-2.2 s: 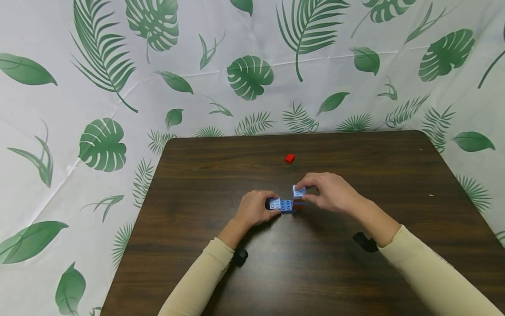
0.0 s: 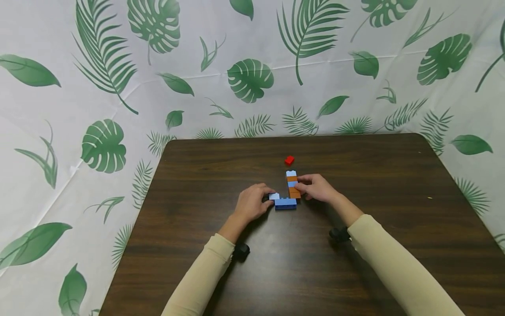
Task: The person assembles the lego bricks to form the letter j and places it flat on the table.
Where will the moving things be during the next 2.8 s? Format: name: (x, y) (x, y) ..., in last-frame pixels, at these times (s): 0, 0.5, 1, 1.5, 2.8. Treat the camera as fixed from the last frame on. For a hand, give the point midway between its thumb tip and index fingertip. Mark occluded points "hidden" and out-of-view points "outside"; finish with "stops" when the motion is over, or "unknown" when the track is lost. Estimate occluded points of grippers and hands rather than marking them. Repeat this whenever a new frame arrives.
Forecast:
right hand: (298, 182) (305, 171) (301, 168) (296, 169) (296, 167)

